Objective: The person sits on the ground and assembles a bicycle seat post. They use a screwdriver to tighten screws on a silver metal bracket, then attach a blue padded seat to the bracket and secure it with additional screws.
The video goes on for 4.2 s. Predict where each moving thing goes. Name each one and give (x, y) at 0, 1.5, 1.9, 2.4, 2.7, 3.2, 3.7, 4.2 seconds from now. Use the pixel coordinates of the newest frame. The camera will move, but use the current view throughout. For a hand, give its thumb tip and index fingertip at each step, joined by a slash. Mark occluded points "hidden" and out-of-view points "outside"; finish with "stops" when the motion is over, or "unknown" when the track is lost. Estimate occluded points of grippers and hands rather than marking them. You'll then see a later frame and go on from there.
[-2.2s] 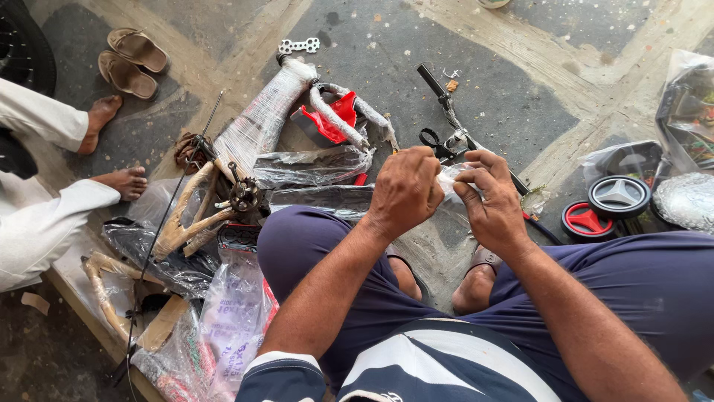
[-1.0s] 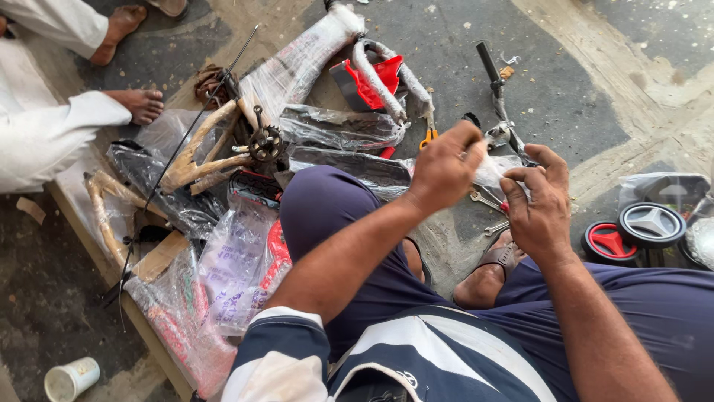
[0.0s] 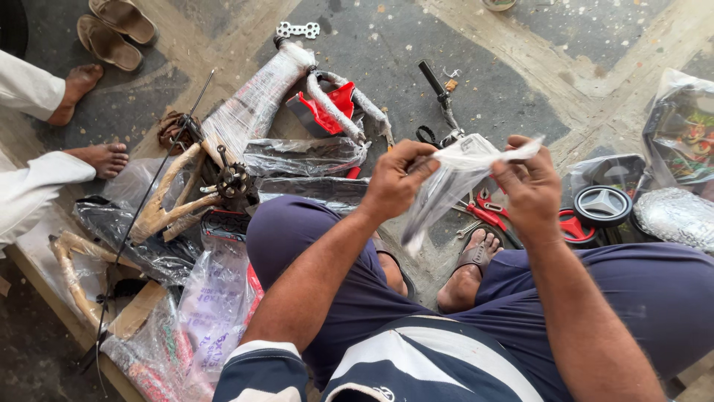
clear plastic bag: (452, 181) (438, 182) (432, 186) (446, 189) (476, 172) (478, 138) (412, 132) (257, 92)
silver oval guard with metal brackets: hidden hidden hidden hidden (427, 147) (449, 137) (449, 115) (465, 112)
left hand: (437, 162)/(438, 155) (406, 150)/(411, 141) (425, 164)/(430, 154) (478, 230)/(492, 213) (392, 126)/(379, 105) (360, 114)/(371, 118) (324, 139)/(324, 122) (178, 113)/(169, 109)
right hand: (495, 167)/(501, 155) (476, 179)/(490, 183) (444, 191)/(433, 177) (436, 210)/(433, 191) (479, 183)/(477, 181) (514, 164)/(503, 166) (514, 149)/(505, 150) (505, 145)/(496, 147)

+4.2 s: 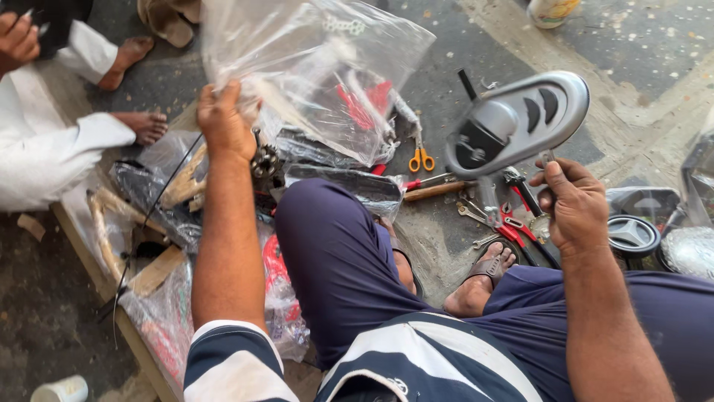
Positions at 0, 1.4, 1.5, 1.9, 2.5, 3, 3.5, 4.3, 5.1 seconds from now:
clear plastic bag: (312, 73) (243, 251) stops
silver oval guard with metal brackets: (517, 125) (480, 227) (474, 224) (469, 177) hidden hidden (452, 254) (454, 248) (447, 241)
left hand: (234, 82)/(225, 77) (479, 194)/(471, 190) (477, 183)/(470, 184) (454, 145)/(444, 150) (473, 166)/(483, 136) (494, 199)/(509, 172) (495, 190)/(505, 180) (488, 183)/(499, 168) (491, 187)/(501, 177)
right hand: (553, 164)/(542, 165) (492, 182)/(494, 170) (486, 180)/(486, 175) (463, 214)/(467, 208) (490, 172)/(495, 158) (508, 194)/(512, 183) (512, 195)/(512, 186) (502, 181)/(491, 177) (524, 170)/(500, 171)

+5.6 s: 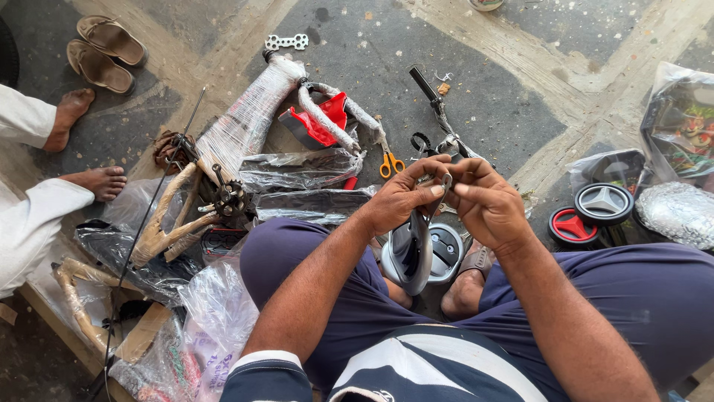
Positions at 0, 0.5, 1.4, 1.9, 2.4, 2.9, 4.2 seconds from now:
silver oval guard with metal brackets: (413, 250) (413, 250) (425, 242) (417, 240) (449, 243) (433, 253) (442, 267)
right hand: (466, 188)/(460, 172) (457, 187)/(452, 175) (438, 187)/(440, 178) (486, 171)/(480, 164) (440, 181)/(433, 178) (423, 203)/(416, 210) (462, 191)/(456, 180)

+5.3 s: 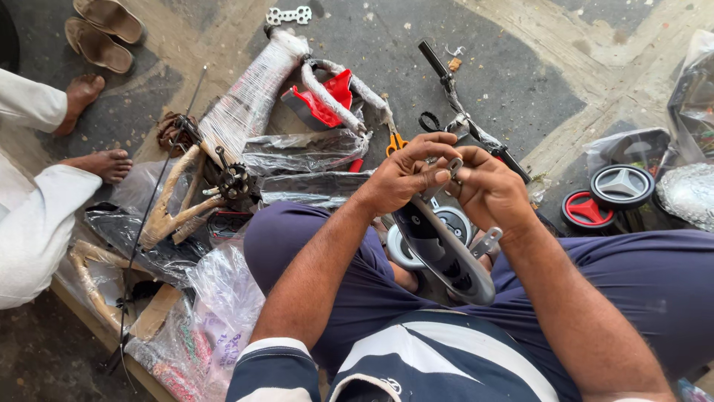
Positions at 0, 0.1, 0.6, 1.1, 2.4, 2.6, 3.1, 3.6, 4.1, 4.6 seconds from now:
silver oval guard with metal brackets: (443, 250) (443, 249) (444, 187) (448, 160) (469, 185) (469, 174) (463, 166) (449, 184) (407, 184) (382, 163)
left hand: (445, 173)/(455, 156) (446, 172)/(456, 155) (434, 149)/(436, 138) (430, 145)/(431, 133) (399, 148)/(395, 148) (403, 208)/(402, 200) (398, 145)/(406, 131) (412, 179)/(407, 153) (388, 177)/(381, 155) (348, 148)/(338, 133)
right hand: (466, 167)/(456, 157) (472, 150)/(450, 161) (478, 178)/(472, 174) (475, 167)/(476, 170) (498, 135)/(499, 121) (506, 127)/(507, 112) (503, 122)/(504, 108) (507, 129)/(527, 96) (452, 177)/(466, 147) (482, 190)/(485, 194)

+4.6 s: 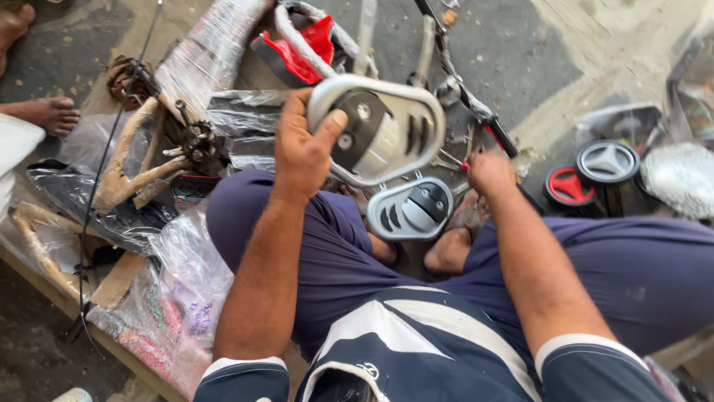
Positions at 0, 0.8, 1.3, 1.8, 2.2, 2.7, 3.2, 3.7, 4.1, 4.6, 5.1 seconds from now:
silver oval guard with metal brackets: (376, 130) (336, 230) (341, 234) (340, 237) (342, 235) (342, 238) (345, 234) (358, 206) (352, 199) (309, 149) (367, 156)
red-handled screwdriver: (460, 164) (471, 156) (373, 232) (365, 231) (363, 230) (374, 219) (370, 218) (458, 155) (453, 159) (445, 202) (439, 232)
left hand: (339, 110)/(327, 91) (311, 232)/(300, 203) (318, 233)/(308, 206) (321, 229)/(311, 207) (322, 225)/(313, 205) (316, 233)/(310, 207) (323, 230)/(315, 205) (300, 214)/(281, 175) (288, 195)/(266, 159) (348, 214)/(350, 199) (372, 228)/(375, 224)
right hand: (472, 160)/(475, 163) (488, 180)/(479, 151) (388, 282)/(372, 231) (394, 265)/(368, 230) (388, 271)/(359, 229) (404, 263)/(377, 215) (404, 268)/(369, 212) (435, 193)/(446, 157) (424, 190)/(434, 159) (430, 212)/(438, 192) (458, 256)/(438, 219)

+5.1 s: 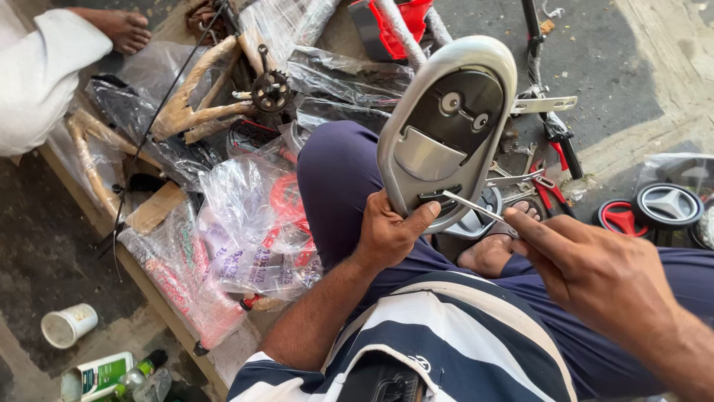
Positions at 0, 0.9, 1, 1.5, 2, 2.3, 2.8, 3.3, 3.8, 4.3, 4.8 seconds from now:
silver oval guard with metal brackets: (446, 132) (439, 134) (443, 140) (465, 136) (472, 138) (479, 131) (478, 132) (516, 152) (493, 132) (512, 146) (545, 165)
red-handled screwdriver: (508, 223) (525, 199) (551, 177) (477, 187) (512, 206) (495, 235) (490, 227) (522, 221) (503, 238) (481, 225) (486, 239)
left hand: (435, 207)/(436, 204) (436, 201)/(428, 180) (436, 205)/(427, 170) (438, 204)/(438, 175) (439, 215)/(438, 181) (440, 208)/(441, 182) (440, 208)/(442, 190) (466, 232)/(467, 208) (450, 207)/(444, 193) (459, 212)/(455, 188) (473, 221)/(474, 190)
right hand: (524, 251)/(509, 210) (541, 236)/(544, 195) (524, 221)/(546, 175) (448, 205)/(486, 178) (509, 233)/(517, 201) (508, 264)/(496, 221) (502, 259)/(492, 215) (484, 256)/(480, 216) (538, 274)/(529, 242) (474, 242)/(490, 222) (489, 245)/(491, 229)

